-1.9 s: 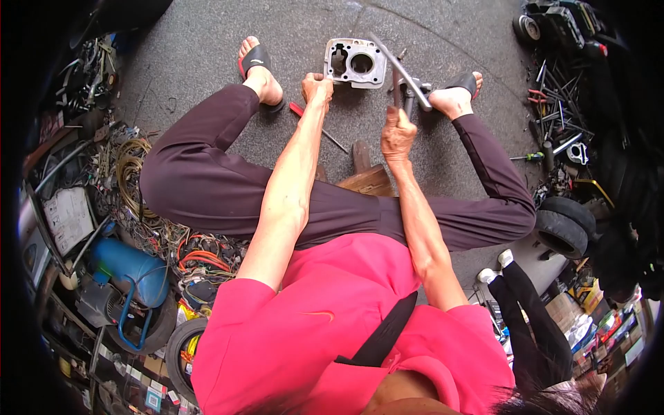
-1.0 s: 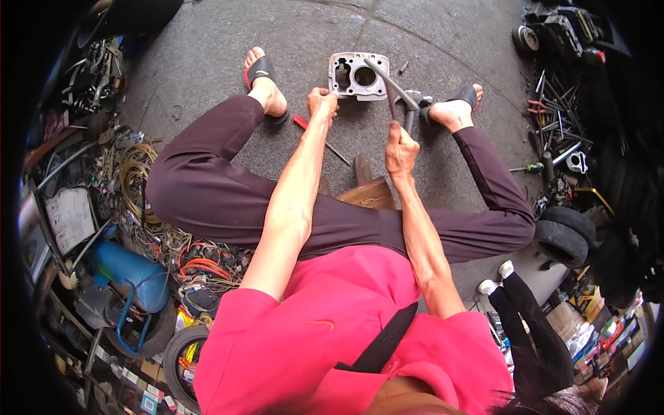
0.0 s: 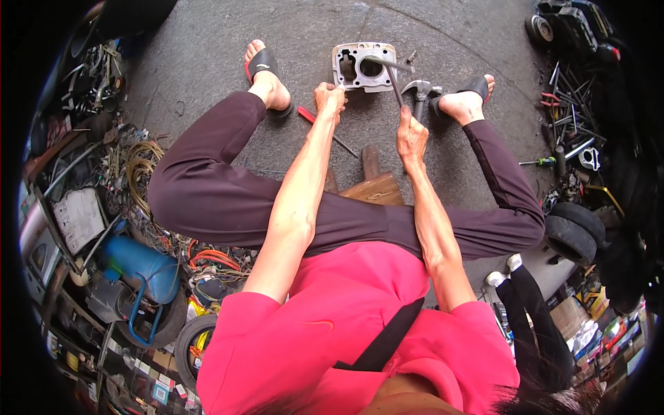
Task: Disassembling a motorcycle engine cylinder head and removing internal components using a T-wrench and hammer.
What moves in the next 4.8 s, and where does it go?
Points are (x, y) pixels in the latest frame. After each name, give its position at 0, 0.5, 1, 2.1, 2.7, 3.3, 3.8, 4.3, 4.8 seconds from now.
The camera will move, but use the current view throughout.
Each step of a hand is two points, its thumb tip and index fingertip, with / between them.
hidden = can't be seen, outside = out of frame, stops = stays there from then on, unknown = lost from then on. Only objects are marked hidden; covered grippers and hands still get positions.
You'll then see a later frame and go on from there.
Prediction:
steel T-handle wrench: (397, 93) (402, 93) (399, 94) (395, 100) (398, 98) (399, 96) (389, 92) (399, 94) (435, 96)
left hand: (341, 87)/(335, 87) (343, 87)/(338, 88) (342, 87)/(338, 87) (347, 88)/(335, 90) (346, 84)/(344, 90) (348, 85)/(346, 92) (351, 86)/(349, 92) (360, 95)/(352, 82) (362, 90)/(355, 87)
right hand: (405, 109)/(401, 124) (407, 108)/(401, 125) (407, 110)/(402, 126) (402, 117)/(397, 140) (403, 116)/(406, 136) (405, 113)/(405, 134) (401, 107)/(410, 127) (410, 113)/(411, 138) (434, 118)/(427, 145)

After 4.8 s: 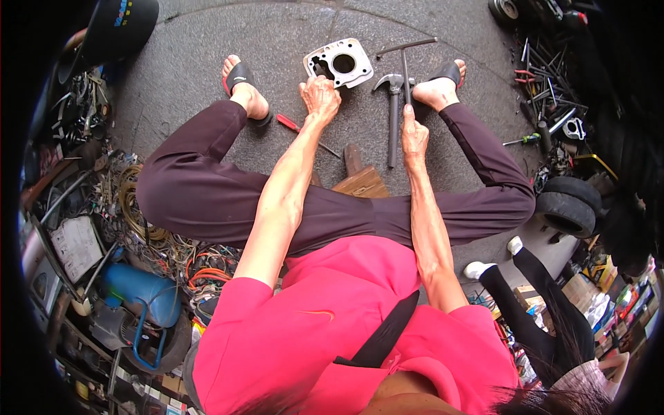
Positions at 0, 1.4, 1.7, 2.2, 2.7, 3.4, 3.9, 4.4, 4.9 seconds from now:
metal engine cylinder block: (338, 64) (312, 90) (311, 90) (317, 81) stops
steel T-handle wrench: (407, 86) (358, 92) (350, 101) (352, 98) (347, 96) (348, 103) (350, 100) (381, 86) (376, 97)
left hand: (337, 92)/(330, 90) (298, 105)/(296, 111) (297, 106)/(297, 107) (314, 84)/(295, 93) (315, 84)/(297, 93) (319, 89)/(295, 94) (319, 88)/(296, 93) (345, 97)/(322, 72) (348, 114)/(319, 85)
right hand: (408, 107)/(406, 135) (371, 116)/(379, 140) (364, 119)/(375, 142) (366, 119)/(377, 140) (363, 117)/(375, 136) (365, 121)/(377, 140) (366, 120)/(379, 141) (390, 110)/(394, 132) (386, 115)/(391, 136)

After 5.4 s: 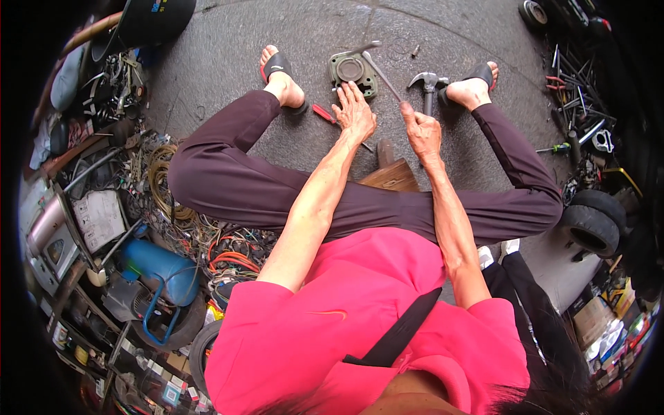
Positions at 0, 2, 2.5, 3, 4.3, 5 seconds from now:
steel T-handle wrench: (388, 83) (380, 93) (383, 91) (378, 93) (381, 94) (396, 85)

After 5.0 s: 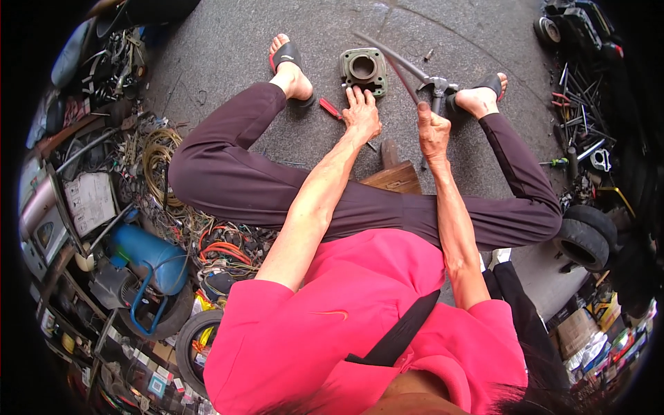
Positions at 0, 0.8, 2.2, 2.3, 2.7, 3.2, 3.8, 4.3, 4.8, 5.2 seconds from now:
metal engine cylinder block: (363, 72) (362, 71) (350, 76) (350, 76) (357, 80) (359, 84) (355, 88) (363, 70) (359, 74) (361, 88)
steel T-handle wrench: (409, 87) (429, 82) (422, 87) (411, 89) (391, 99) (392, 106) (391, 114) (392, 91) (387, 103) (393, 109)
left hand: (377, 123)/(366, 90) (369, 107)/(366, 93) (341, 77)/(341, 88) (342, 81)/(341, 89) (348, 86)/(347, 92) (349, 94)/(347, 97) (341, 92)/(343, 90) (354, 68)/(357, 75) (342, 81)/(352, 80) (353, 103)/(352, 98)
right hand: (418, 106)/(424, 131) (436, 104)/(435, 133) (431, 108)/(427, 133) (423, 110)/(425, 135) (406, 116)/(414, 138) (407, 120)/(416, 142) (404, 125)/(413, 140) (404, 108)/(406, 131) (399, 118)/(412, 136) (408, 123)/(419, 146)

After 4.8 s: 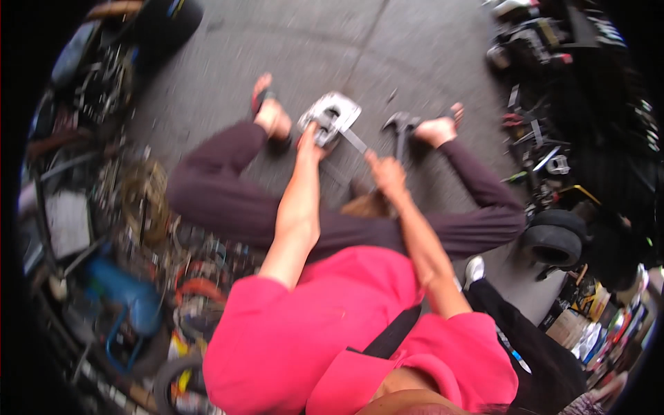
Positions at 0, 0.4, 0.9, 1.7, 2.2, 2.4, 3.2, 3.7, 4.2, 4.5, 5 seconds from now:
metal engine cylinder block: (329, 117) (331, 131) (330, 133) (332, 128) (332, 127) (329, 126) (329, 126) (330, 128) (332, 128) (340, 110) (330, 125)
steel T-handle wrench: (355, 141) (361, 146) (361, 148) (357, 145) (360, 142) (362, 138) (363, 138) (359, 146) (359, 146) (392, 124) (407, 124)
left hand: (314, 124)/(322, 123) (323, 145)/(322, 140) (321, 146)/(319, 143) (321, 139)/(318, 140) (322, 136)/(319, 135) (321, 136)/(318, 136) (320, 135)/(318, 135) (319, 137)/(317, 139) (322, 134)/(321, 135) (341, 111)/(332, 110) (335, 148)/(337, 143)
right hand: (367, 154)/(379, 170) (374, 157)/(385, 178) (375, 161)/(386, 181) (372, 157)/(385, 180) (375, 153)/(386, 177) (375, 153)/(383, 175) (375, 154)/(381, 178) (373, 154)/(382, 177) (374, 154)/(384, 177) (401, 143)/(401, 170) (412, 144)/(410, 170)

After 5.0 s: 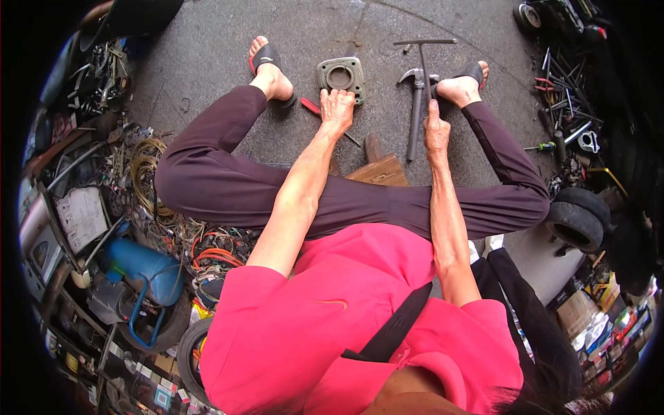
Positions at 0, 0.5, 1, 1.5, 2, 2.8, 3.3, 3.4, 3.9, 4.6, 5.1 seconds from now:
steel T-handle wrench: (426, 80) (389, 88) (383, 95) (379, 100) (374, 94) (377, 99) (371, 100) (371, 97) (367, 103) (367, 107) (378, 90)
left hand: (347, 104)/(349, 100) (358, 128)/(352, 115) (362, 139)/(355, 125) (362, 141)/(357, 126) (362, 142)/(357, 126) (363, 142)/(358, 125) (363, 142)/(358, 125) (364, 141)/(359, 125) (365, 141)/(358, 124) (366, 136)/(358, 122) (350, 105)/(336, 102)
right hand: (432, 103)/(430, 131) (401, 108)/(411, 133) (397, 110)/(409, 132) (391, 111)/(406, 133) (392, 110)/(403, 131) (392, 111)/(406, 132) (387, 112)/(404, 133) (387, 109)/(405, 130) (386, 113)/(403, 131) (383, 116)/(403, 133) (394, 106)/(409, 131)

